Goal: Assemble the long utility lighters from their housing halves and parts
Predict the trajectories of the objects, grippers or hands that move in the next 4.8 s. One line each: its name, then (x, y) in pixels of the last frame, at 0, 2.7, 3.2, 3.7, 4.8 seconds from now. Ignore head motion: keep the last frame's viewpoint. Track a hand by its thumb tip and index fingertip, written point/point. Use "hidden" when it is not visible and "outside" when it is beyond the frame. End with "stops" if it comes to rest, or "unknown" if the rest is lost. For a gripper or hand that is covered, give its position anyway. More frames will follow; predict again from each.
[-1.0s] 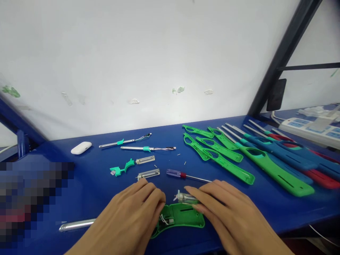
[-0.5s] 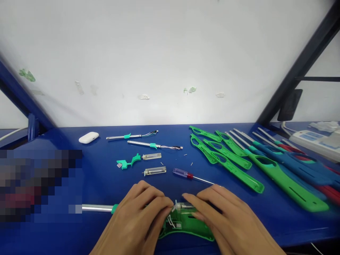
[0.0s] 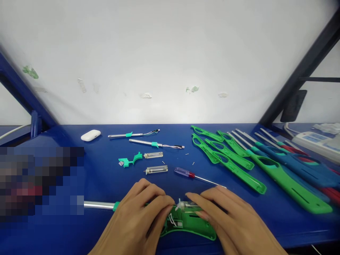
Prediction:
green lighter body with metal tube: (171, 222) (171, 220) (170, 219) (169, 218) (166, 215)
clear fuel tank: (189, 208) (189, 216) (189, 216) (189, 216) (190, 210)
right hand: (202, 214)/(186, 196) (206, 222)/(191, 214) (203, 219)/(188, 212) (205, 238)/(195, 227) (201, 225)/(190, 214)

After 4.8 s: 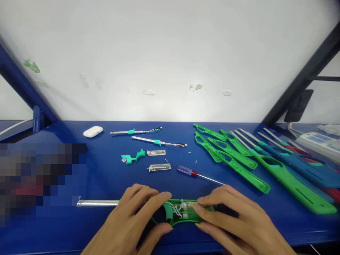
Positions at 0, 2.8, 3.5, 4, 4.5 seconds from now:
green lighter body with metal tube: (170, 212) hidden hidden (160, 214) (160, 213)
clear fuel tank: (192, 208) (195, 201) (195, 201) (195, 201) hidden
green housing cover half: (243, 171) (243, 171) (236, 166) (175, 210) (171, 213)
green housing half: (208, 147) (196, 130) (195, 143) stops
right hand: (205, 223)/(193, 212) (190, 137)/(190, 131) (236, 167)/(239, 167) (188, 226)/(183, 191) (175, 232)/(172, 196)

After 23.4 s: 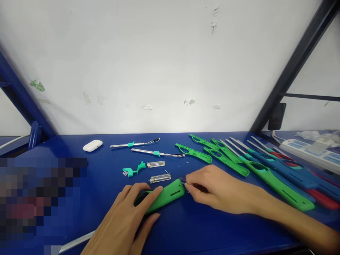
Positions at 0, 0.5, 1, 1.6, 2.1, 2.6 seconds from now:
green lighter body with metal tube: (151, 203) (155, 206) (156, 209) (156, 207) (158, 211) (158, 211)
green housing cover half: (162, 196) (166, 201) (167, 202) (166, 202) (170, 205) (170, 206)
purple and red screwdriver: (187, 183) (187, 184) (184, 181) (189, 168) (195, 167) (193, 168)
left hand: (146, 217)/(161, 193) (153, 210)/(168, 193) (151, 214)/(167, 196) (151, 211)/(167, 195) (152, 214)/(170, 197) (153, 213)/(171, 196)
right hand: (189, 189)/(204, 195) (180, 185)/(194, 193) (175, 184)/(197, 193) (186, 169)/(186, 169) (199, 155)/(192, 148) (196, 159)/(188, 151)

